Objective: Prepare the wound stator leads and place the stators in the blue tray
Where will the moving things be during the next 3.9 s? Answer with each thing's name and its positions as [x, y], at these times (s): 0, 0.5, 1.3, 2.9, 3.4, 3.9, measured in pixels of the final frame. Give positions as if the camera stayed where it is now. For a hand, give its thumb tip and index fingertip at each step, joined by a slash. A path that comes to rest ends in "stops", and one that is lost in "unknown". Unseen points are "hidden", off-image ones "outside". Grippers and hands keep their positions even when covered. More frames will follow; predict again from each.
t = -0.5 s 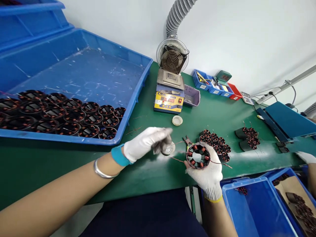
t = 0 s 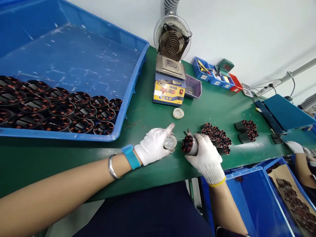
copper-wound stator in a metal shell: [192, 145] [192, 146] [203, 139] [177, 43] [197, 30] [183, 44]
right hand: [190, 153]/[193, 134] [191, 157]/[190, 133] [198, 147]/[203, 126] [173, 45]/[173, 51] [190, 41]/[204, 26] [177, 50]/[189, 43]

